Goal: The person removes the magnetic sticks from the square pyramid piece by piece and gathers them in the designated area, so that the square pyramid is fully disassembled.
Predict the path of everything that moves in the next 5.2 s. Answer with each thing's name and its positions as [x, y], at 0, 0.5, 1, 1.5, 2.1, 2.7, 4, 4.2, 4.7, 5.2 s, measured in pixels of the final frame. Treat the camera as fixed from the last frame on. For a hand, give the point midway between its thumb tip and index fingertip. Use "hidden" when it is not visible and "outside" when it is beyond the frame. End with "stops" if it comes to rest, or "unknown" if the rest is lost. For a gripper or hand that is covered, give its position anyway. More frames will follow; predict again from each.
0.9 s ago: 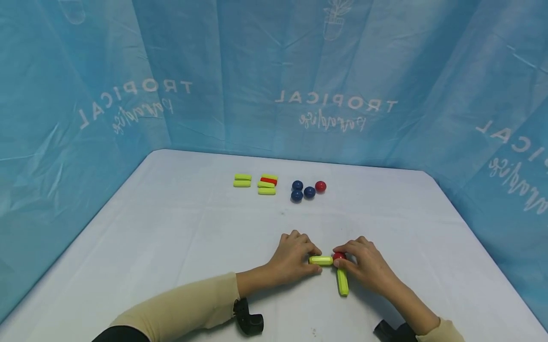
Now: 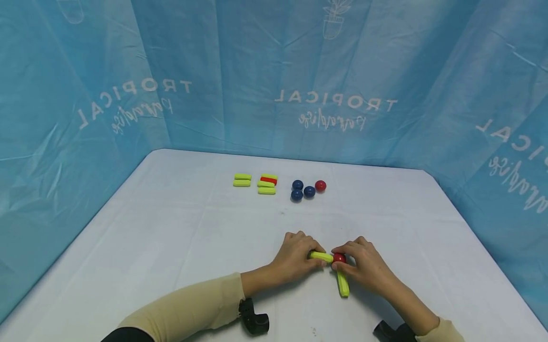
yellow-green magnetic stick: [321, 256] [279, 223] [240, 188] stops
yellow-green magnetic stick: [342, 282] [342, 282] [342, 282] [342, 282] [327, 278] [318, 261] [302, 252] [296, 246] [258, 215] [240, 194]
left hand: [319, 257] [276, 222] [237, 188] [237, 185] [242, 188] [307, 259] [299, 252] [292, 245] [255, 215] [235, 193]

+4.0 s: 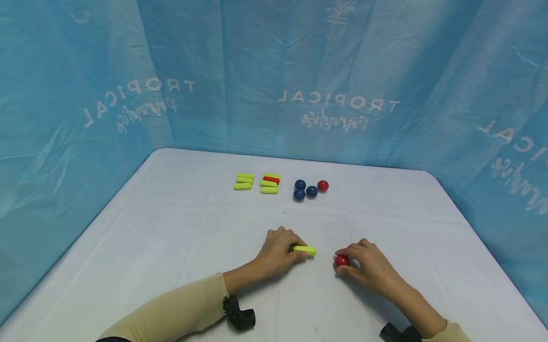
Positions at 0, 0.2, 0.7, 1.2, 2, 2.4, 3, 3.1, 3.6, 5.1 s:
yellow-green magnetic stick: [305, 251] [299, 245] [261, 214] [243, 193] [242, 187] stops
red magnetic ball: [342, 262] [341, 262] [342, 262] [342, 262] [342, 263] [342, 262] [341, 262] [341, 262] [342, 264] [324, 195]
left hand: [302, 251] [295, 244] [258, 215] [238, 193] [235, 186] [235, 185] [237, 189] [244, 201] [257, 281] [257, 287]
right hand: [329, 261] [329, 262] [329, 262] [330, 261] [329, 262] [329, 262] [329, 262] [329, 263] [328, 263] [320, 195]

